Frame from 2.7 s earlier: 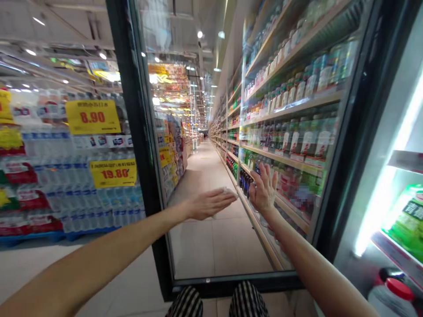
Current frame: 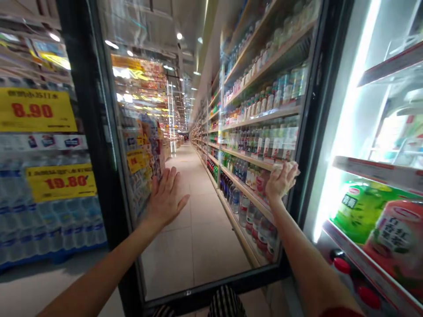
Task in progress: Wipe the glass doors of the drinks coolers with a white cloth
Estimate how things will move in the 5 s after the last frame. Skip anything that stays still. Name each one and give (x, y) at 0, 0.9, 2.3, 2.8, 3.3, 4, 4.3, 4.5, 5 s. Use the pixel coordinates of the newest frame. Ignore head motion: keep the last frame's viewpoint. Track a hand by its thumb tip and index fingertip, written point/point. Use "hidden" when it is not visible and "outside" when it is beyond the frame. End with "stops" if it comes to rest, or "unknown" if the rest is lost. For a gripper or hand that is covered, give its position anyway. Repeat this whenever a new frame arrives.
white cloth: (286, 169) (262, 186) (233, 200) (232, 204) (219, 210) (261, 198) (260, 204) (239, 207) (233, 211)
left hand: (186, 196)/(178, 174) (193, 205)/(187, 187) unknown
right hand: (269, 171)/(277, 160) (249, 197)/(254, 185) (229, 214)/(229, 200) (227, 218)/(226, 205) (219, 225)/(214, 213) (250, 210)/(260, 198) (248, 216)/(254, 202) (235, 221)/(237, 206) (232, 227)/(231, 212)

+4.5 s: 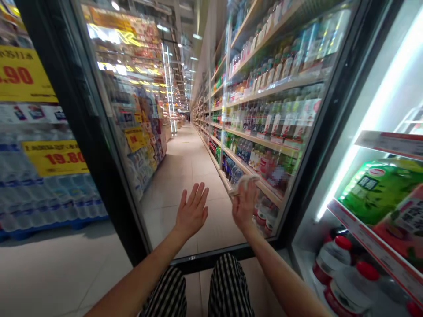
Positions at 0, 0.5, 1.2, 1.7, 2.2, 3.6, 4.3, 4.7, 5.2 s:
white cloth: (245, 185) (237, 188) (274, 191) (275, 194) (255, 175) (146, 224) (200, 157) (229, 145) (266, 145)
left hand: (205, 207)/(208, 189) (205, 207)/(207, 189) (205, 209)/(208, 192) (202, 211)/(207, 194) (177, 206)/(170, 189) unknown
right hand: (239, 198)/(243, 183) (236, 203)/(236, 189) (259, 200)/(269, 188) (260, 202)/(272, 190) (242, 192)/(249, 177) (152, 229)/(141, 223) (198, 180)/(191, 165) (222, 168)/(220, 153) (258, 161)/(263, 144)

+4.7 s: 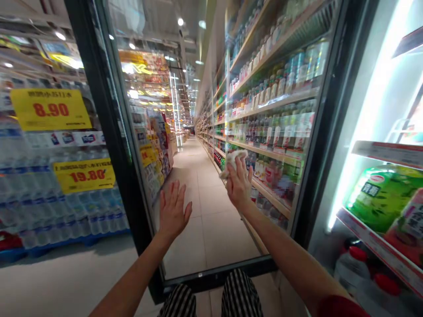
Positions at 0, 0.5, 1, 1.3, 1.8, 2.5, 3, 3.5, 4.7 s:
white cloth: (235, 160) (268, 158) (257, 137) (267, 114) (206, 114) (201, 76) (152, 132) (171, 182) (284, 186)
left hand: (190, 202)/(185, 185) (195, 188)/(192, 172) (194, 147)/(188, 124) (193, 147)/(186, 123) (184, 147)/(179, 124) (164, 147)/(150, 122) (135, 166)/(122, 141) (156, 192)/(158, 173) (190, 208)/(190, 192)
right hand: (230, 181)/(227, 167) (262, 173)/(265, 158) (261, 151)/(257, 137) (259, 135)/(259, 117) (217, 130)/(206, 115) (198, 104)/(192, 81) (166, 156)/(148, 142) (187, 192)/(170, 188) (271, 195)/(279, 184)

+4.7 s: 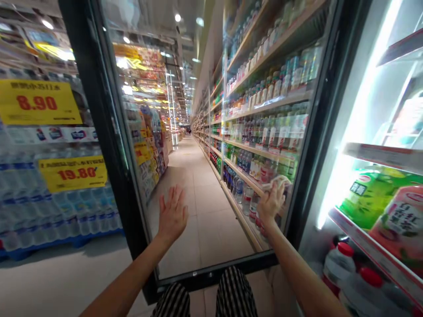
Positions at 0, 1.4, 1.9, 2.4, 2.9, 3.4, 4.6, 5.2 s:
white cloth: (278, 184) (229, 191) (202, 177) (178, 147) (184, 168) (195, 204) (210, 147) (235, 199)
left hand: (184, 205)/(185, 190) (219, 195)/(234, 188) (195, 187)/(207, 176) (180, 171)/(186, 154) (177, 186)/(188, 173) (184, 212)/(197, 205) (207, 165)/(217, 150) (226, 208)/(242, 201)
right hand: (265, 193)/(273, 182) (252, 187)/(260, 174) (252, 188)/(259, 174) (252, 187)/(260, 175) (251, 187)/(259, 175) (251, 187)/(259, 175) (253, 187)/(261, 174) (252, 196)/(255, 180)

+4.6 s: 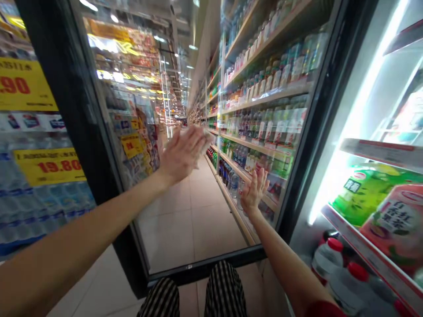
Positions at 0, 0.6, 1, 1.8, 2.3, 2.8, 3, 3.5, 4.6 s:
white cloth: (201, 141) (227, 197) (231, 189) (228, 163) (276, 173) (265, 183) (234, 191) (232, 200) (141, 208)
left hand: (198, 161)/(208, 145) (218, 206)/(234, 199) (222, 200)/(238, 192) (222, 174)/(225, 154) (197, 193)/(193, 172) (196, 200)/(194, 181) (194, 206)/(193, 188) (184, 222)/(186, 205) (139, 231)/(130, 213)
right hand: (247, 185)/(255, 172) (245, 194)/(248, 178) (246, 196)/(249, 180) (227, 187)/(230, 169) (263, 178)/(268, 168) (251, 195)/(254, 183) (227, 207)/(228, 193) (222, 217)/(224, 203) (153, 222)/(138, 218)

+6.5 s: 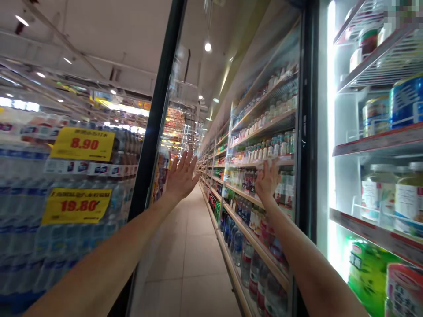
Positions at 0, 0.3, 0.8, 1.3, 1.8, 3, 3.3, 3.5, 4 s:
white cloth: (270, 166) (219, 175) (230, 185) (243, 185) (271, 186) (252, 189) (231, 201) (273, 200) (263, 195)
left hand: (198, 173)/(197, 156) (198, 175)/(196, 157) (198, 176)/(196, 158) (200, 181)/(196, 162) (200, 180)/(195, 162) (199, 195)/(199, 176) stops
right hand: (258, 171)/(260, 161) (221, 192)/(215, 180) (236, 200)/(230, 189) (237, 198)/(236, 187) (259, 196)/(262, 186) (246, 205)/(247, 191) (234, 216)/(230, 202) (261, 208)/(265, 195) (251, 209)/(257, 196)

